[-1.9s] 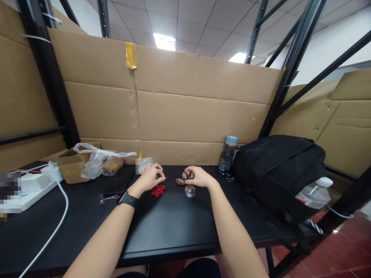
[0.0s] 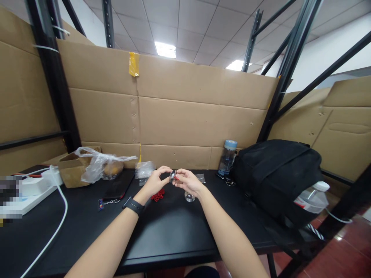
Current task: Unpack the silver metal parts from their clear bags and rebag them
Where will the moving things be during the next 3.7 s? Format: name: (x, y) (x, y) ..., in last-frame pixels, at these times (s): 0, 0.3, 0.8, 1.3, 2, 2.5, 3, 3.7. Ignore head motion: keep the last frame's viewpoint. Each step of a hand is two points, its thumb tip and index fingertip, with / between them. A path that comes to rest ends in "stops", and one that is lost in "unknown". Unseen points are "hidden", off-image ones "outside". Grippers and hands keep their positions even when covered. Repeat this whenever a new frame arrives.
small round clear lid: (173, 177) (173, 176) (182, 180) (189, 194) stops
small flat clear bag: (201, 178) (201, 178) (201, 178) (201, 178) (194, 177) (194, 179) (187, 174) (185, 176)
clear bag of silver parts: (143, 182) (143, 182) (143, 182) (143, 179) (143, 173) (151, 173) (154, 176) (153, 182)
left hand: (173, 177)/(174, 175) (172, 175)/(172, 175) (167, 182)/(168, 183) (160, 191)/(161, 191) (145, 175)/(147, 175) (149, 174)/(151, 172) (155, 180)/(158, 172) (151, 177)/(152, 177)
right hand: (177, 176)/(176, 174) (177, 174)/(174, 171) (182, 187)/(178, 178) (191, 202)/(188, 192) (193, 180)/(193, 177) (199, 180)/(195, 175) (192, 177)/(190, 179) (181, 177)/(179, 174)

